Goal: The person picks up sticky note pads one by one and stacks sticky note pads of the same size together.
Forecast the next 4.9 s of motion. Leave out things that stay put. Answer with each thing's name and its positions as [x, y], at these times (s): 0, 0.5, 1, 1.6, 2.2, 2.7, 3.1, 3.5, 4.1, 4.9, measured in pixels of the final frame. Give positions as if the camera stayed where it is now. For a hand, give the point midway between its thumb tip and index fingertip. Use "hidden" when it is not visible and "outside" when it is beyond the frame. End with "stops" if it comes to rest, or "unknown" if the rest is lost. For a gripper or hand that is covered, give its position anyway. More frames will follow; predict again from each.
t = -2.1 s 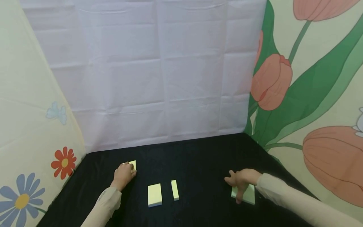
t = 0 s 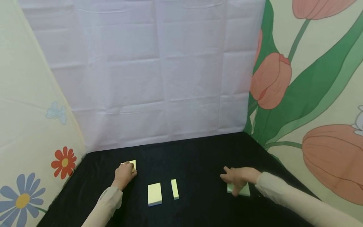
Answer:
green square sticky note pad: [239, 187] [234, 184] [228, 182] [220, 181] [215, 181] [211, 182] [208, 182] [205, 184] [200, 185] [196, 185]
right hand: [237, 189] [236, 189] [231, 187] [223, 187] [217, 187] [213, 188] [209, 188] [207, 190] [203, 192] [198, 192]

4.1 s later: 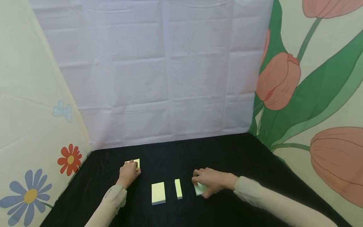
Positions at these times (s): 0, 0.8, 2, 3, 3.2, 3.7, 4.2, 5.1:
right hand: [207, 192] [202, 192] [206, 192] [218, 191] stops

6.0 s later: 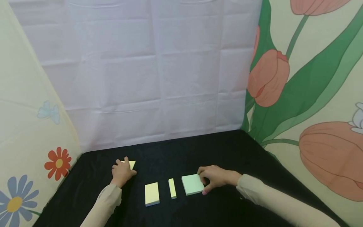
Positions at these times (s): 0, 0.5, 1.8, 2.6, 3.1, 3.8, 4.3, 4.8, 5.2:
yellow square sticky note pad: [127, 166] [126, 166] [126, 166] [130, 162] [132, 162] [139, 162] [142, 161] [144, 161] [146, 161]
left hand: [137, 166] [137, 166] [139, 168] [143, 164] [145, 164] [151, 165] [154, 165] [156, 165] [158, 165]

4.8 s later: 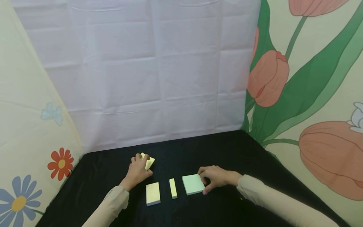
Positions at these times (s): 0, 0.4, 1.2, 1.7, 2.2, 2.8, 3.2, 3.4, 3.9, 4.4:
yellow square sticky note pad: [145, 161] [147, 161] [150, 161] [153, 162] [156, 163] [161, 161] [164, 159] [166, 159] [166, 160] [168, 161]
left hand: [157, 165] [158, 165] [161, 165] [164, 167] [167, 167] [170, 166] [174, 164] [175, 164] [176, 165] [178, 166]

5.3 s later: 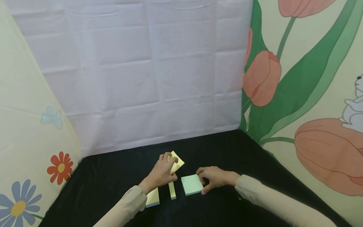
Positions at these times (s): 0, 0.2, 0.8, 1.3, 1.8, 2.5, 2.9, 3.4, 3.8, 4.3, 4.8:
yellow square sticky note pad: [174, 163] [176, 164] [180, 166] [183, 170] [188, 174] [191, 178] [192, 180] [193, 183] stops
left hand: [183, 168] [185, 169] [189, 173] [191, 177] [196, 180] [200, 185] [201, 187] [202, 190] stops

